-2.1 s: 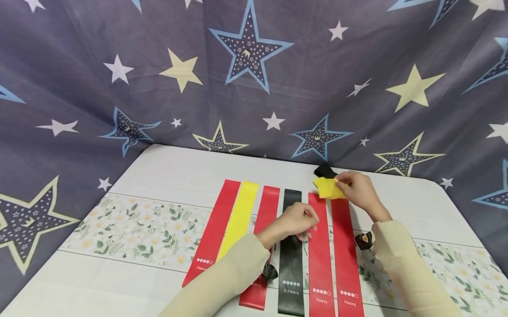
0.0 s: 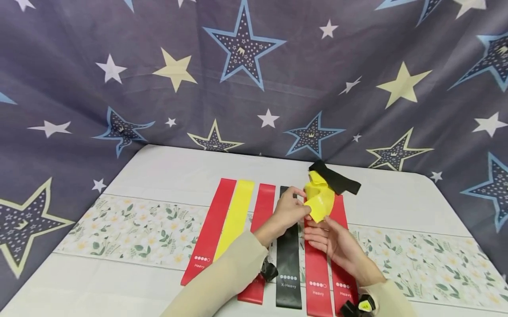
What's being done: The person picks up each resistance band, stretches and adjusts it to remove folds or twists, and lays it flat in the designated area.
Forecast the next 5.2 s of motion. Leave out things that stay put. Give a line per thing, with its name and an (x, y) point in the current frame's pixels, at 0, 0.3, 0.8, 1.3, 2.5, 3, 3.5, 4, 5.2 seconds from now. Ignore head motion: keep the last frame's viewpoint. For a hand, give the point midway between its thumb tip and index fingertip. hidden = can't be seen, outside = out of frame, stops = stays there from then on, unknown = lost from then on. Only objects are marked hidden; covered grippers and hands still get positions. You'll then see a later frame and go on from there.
yellow resistance band: (319, 197) (316, 200) (311, 208) (308, 214) (321, 220) (325, 220) (325, 218) (327, 214) (333, 212)
left hand: (303, 203) (301, 212) (304, 242) (302, 256) (302, 272) (307, 262) (299, 249) (298, 245) (304, 242)
right hand: (310, 217) (315, 208) (308, 205) (309, 195) (329, 171) (335, 174) (341, 177) (347, 178) (351, 174)

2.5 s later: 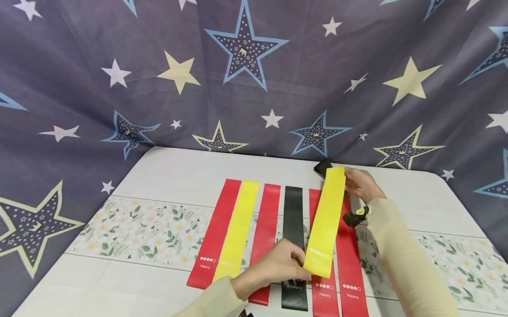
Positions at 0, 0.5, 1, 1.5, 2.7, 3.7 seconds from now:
yellow resistance band: (326, 220) (331, 220) (331, 219) (333, 215) (339, 212) (352, 224)
left hand: (307, 274) (312, 263) (304, 250) (303, 246) (308, 243) (332, 264)
right hand: (334, 171) (341, 174) (347, 176) (353, 177) (357, 173) (363, 176)

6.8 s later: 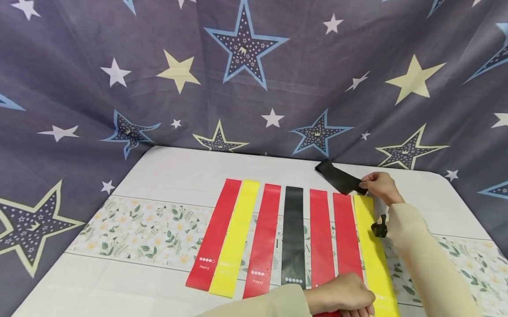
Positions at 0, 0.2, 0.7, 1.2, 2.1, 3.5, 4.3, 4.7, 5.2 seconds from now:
black resistance band: (341, 180) (340, 180) (337, 178) (333, 173) (321, 169) (301, 158) (272, 178) (284, 185) (313, 199)
left hand: (364, 308) (360, 296) (343, 266) (323, 218) (310, 160) (261, 116) (208, 164) (223, 192) (256, 218)
right hand: (355, 184) (351, 187) (346, 189) (335, 168) (317, 166) (322, 189) (315, 182) (329, 172) (352, 171)

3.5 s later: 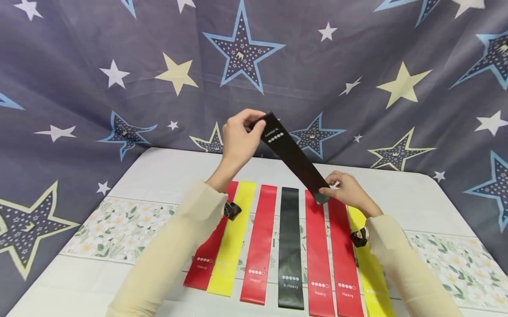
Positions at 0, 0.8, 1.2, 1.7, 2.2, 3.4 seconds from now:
black resistance band: (297, 159) (269, 178) (281, 185) (308, 199) (287, 205) (204, 219)
left hand: (259, 119) (206, 165) (220, 193) (253, 218) (237, 236) (161, 264)
right hand: (317, 189) (310, 182) (323, 172) (345, 172) (319, 168) (232, 171)

